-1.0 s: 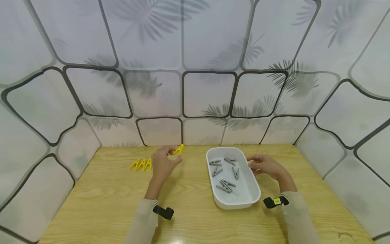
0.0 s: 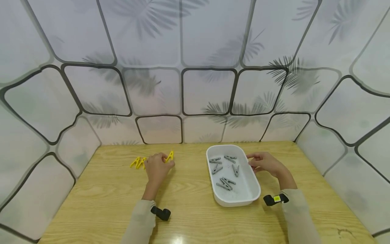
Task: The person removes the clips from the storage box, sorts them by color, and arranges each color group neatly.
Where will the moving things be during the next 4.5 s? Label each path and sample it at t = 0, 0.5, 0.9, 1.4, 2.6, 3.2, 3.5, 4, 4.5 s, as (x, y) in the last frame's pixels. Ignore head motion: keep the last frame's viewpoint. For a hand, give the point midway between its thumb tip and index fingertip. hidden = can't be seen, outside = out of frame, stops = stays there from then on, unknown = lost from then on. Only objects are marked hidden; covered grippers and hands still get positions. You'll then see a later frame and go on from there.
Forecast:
left hand: (170, 159) (170, 161) (170, 161) (170, 163) (170, 163) (171, 161) (173, 160) (189, 158) (211, 155)

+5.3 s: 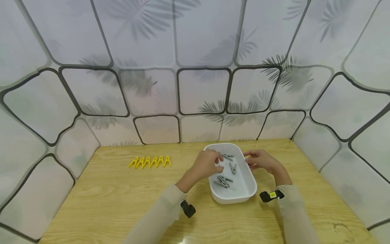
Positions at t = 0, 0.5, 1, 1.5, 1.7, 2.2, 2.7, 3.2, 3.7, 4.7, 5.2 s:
gray clothespin: (221, 184) (221, 184) (221, 184) (223, 183) (223, 184) (222, 185) (222, 185) (223, 178) (221, 168) (167, 148) (137, 148)
left hand: (222, 165) (224, 175) (218, 179) (215, 179) (215, 179) (217, 182) (216, 183) (220, 178) (217, 168) (164, 152) (137, 154)

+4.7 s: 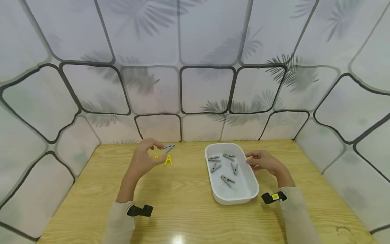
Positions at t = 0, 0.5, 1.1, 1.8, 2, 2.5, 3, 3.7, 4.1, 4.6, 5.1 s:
gray clothespin: (169, 148) (138, 147) (130, 162) (130, 167) (130, 169) (131, 172) stops
left hand: (165, 151) (138, 153) (130, 166) (131, 172) (130, 174) (131, 177) (131, 177) (132, 171) (135, 163) (161, 159) (201, 155)

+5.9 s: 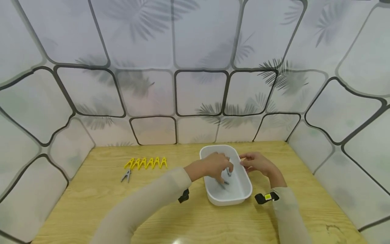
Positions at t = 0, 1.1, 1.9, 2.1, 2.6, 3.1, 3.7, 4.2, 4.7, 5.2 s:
gray clothespin: (224, 183) (223, 182) (224, 183) (225, 181) (222, 175) (219, 169) (209, 158) (174, 155) (148, 160) (135, 168)
left hand: (227, 177) (223, 185) (225, 186) (225, 185) (222, 176) (219, 170) (206, 157) (173, 156) (147, 163) (135, 170)

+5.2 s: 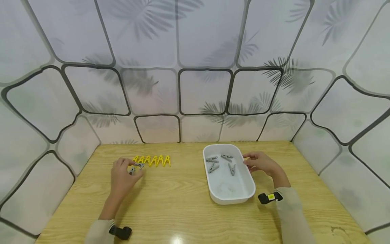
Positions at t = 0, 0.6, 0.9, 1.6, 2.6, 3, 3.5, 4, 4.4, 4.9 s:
gray clothespin: (139, 166) (137, 171) stops
left hand: (139, 168) (136, 173) (136, 177) (136, 180) (145, 169) (159, 160) (197, 153) (215, 162) (218, 167) (216, 168)

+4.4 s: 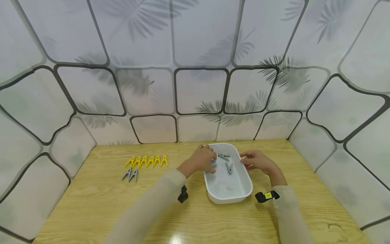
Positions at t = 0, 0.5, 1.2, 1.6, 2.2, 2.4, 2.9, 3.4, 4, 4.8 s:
gray clothespin: (213, 165) (213, 166) (214, 168) (215, 169) (216, 168) (216, 166) (214, 160) (211, 155) (187, 151) (148, 160)
left hand: (215, 166) (213, 167) (215, 170) (215, 171) (216, 170) (216, 168) (215, 163) (209, 157) (186, 152) (148, 162)

